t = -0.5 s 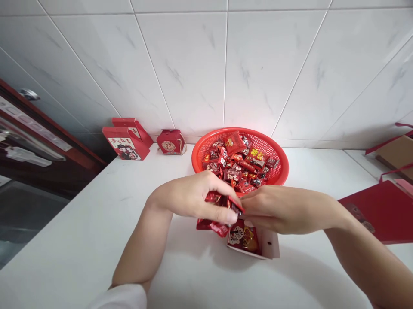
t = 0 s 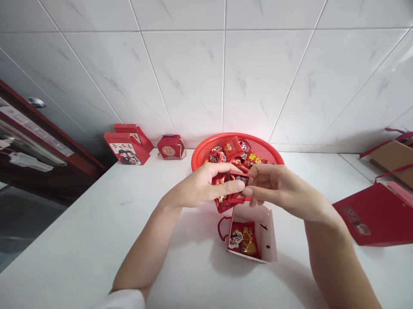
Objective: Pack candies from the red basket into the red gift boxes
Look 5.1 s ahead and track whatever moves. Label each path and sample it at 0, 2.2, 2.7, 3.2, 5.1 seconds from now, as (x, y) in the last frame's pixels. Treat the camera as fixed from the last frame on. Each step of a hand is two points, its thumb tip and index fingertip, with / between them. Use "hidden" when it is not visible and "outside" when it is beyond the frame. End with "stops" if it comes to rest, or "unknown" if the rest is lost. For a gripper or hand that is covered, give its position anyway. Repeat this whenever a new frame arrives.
handful of red wrapped candies: (229, 191) hidden hidden hidden (251, 231)
dark red wrapped candy: (243, 180) (299, 290) (297, 288) (295, 286) (277, 215)
right hand: (239, 194)/(249, 194) (300, 280)/(296, 305) unknown

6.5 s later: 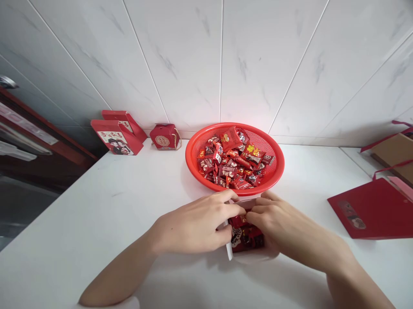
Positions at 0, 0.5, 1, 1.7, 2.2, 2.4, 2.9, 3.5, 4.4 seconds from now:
red gift box with rope handles: (249, 235) (250, 235) (251, 231) (234, 226) (233, 226) (233, 226) (233, 227) (232, 229) (254, 234)
dark red wrapped candy: (251, 234) (249, 240) (259, 241) hidden hidden hidden hidden hidden hidden
left hand: (228, 226)/(237, 233) (231, 226)/(241, 234) (226, 216)/(244, 211) (228, 213)/(242, 202) (224, 210)/(226, 201) (227, 213)/(226, 202) (226, 216)/(224, 216) (227, 216)/(216, 233) (249, 242)/(249, 230)

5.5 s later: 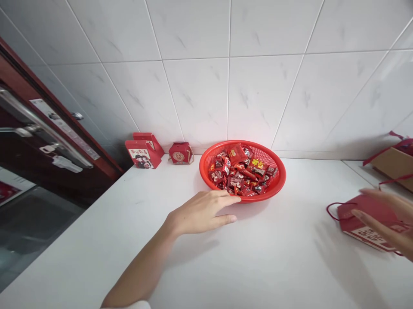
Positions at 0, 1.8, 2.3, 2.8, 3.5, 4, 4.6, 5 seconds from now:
red gift box with cartoon couple: (142, 155) hidden (144, 156) (171, 175) (244, 226) (243, 224) (237, 220) (239, 224)

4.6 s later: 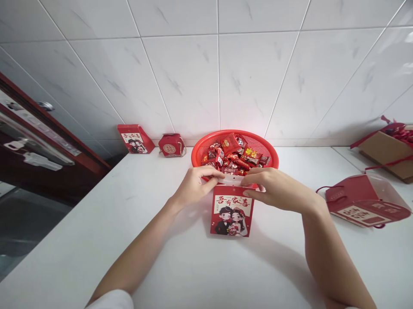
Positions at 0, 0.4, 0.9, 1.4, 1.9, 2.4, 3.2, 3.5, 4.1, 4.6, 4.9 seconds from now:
left hand: (218, 178)/(226, 180) (226, 184)/(226, 182) (210, 198)/(227, 184) (225, 201)/(237, 199) (213, 158)/(217, 159) (222, 157)/(220, 156) (216, 151)/(221, 150) (215, 150)/(220, 146) (229, 178)/(232, 171) (228, 177)/(229, 175) (234, 158)/(226, 164)
right hand: (245, 190)/(244, 195) (250, 206)/(256, 215) (256, 200)/(264, 211) (255, 202)/(256, 208) (262, 162)/(267, 177) (245, 169)/(251, 184) (239, 157)/(240, 160) (229, 160)/(228, 157) (235, 159)/(236, 158) (238, 162)/(242, 160) (239, 152)/(241, 157)

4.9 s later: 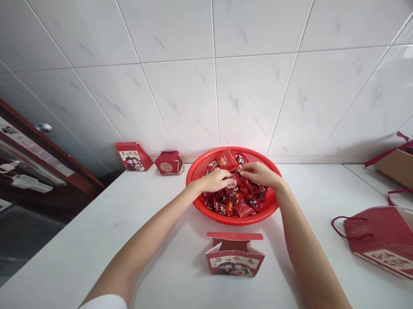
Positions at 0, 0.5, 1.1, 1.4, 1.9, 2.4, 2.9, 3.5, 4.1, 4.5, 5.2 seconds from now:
small bunch of red wrapped candies: (237, 173) (245, 161) (263, 158) (263, 158) (262, 158) (262, 158) (262, 158) (260, 155) (250, 176) (253, 167) (260, 159)
left hand: (234, 180)/(226, 186) (219, 159)/(220, 165) (221, 164)/(221, 157) (232, 163)/(230, 157) (237, 173)/(225, 174) (234, 173)/(238, 170) (237, 164)/(240, 159) (242, 154)/(243, 148) (235, 166)/(238, 159) (234, 168)/(235, 162) (240, 164)/(238, 155)
right hand: (240, 172)/(242, 178) (248, 158)/(253, 160) (259, 151)/(263, 154) (257, 151)/(263, 154) (255, 153)/(260, 154) (255, 154)/(259, 155) (252, 158)/(257, 156) (249, 159)/(255, 152) (242, 179)/(244, 176) (247, 153)/(246, 160) (251, 162)/(256, 158)

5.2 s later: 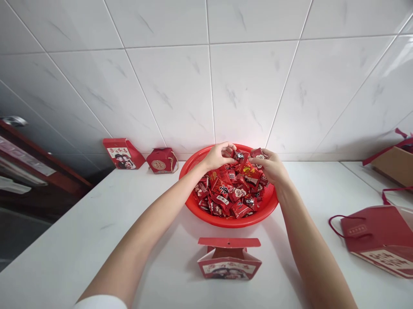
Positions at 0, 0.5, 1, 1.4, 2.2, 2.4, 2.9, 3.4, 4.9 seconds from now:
left hand: (236, 162)/(235, 152) (240, 168)/(236, 157) (242, 166)/(244, 161) (243, 164)/(244, 158) (243, 168)/(241, 168) (244, 168)/(241, 168) (227, 157)/(229, 157) (222, 165)/(220, 168) (210, 176)/(213, 176)
right hand: (248, 160)/(253, 155) (247, 159)/(252, 151) (246, 162)/(249, 153) (245, 158)/(249, 152) (241, 162)/(242, 158) (241, 161)/(243, 158) (251, 151)/(256, 152) (256, 149)/(258, 147) (250, 153)/(253, 149)

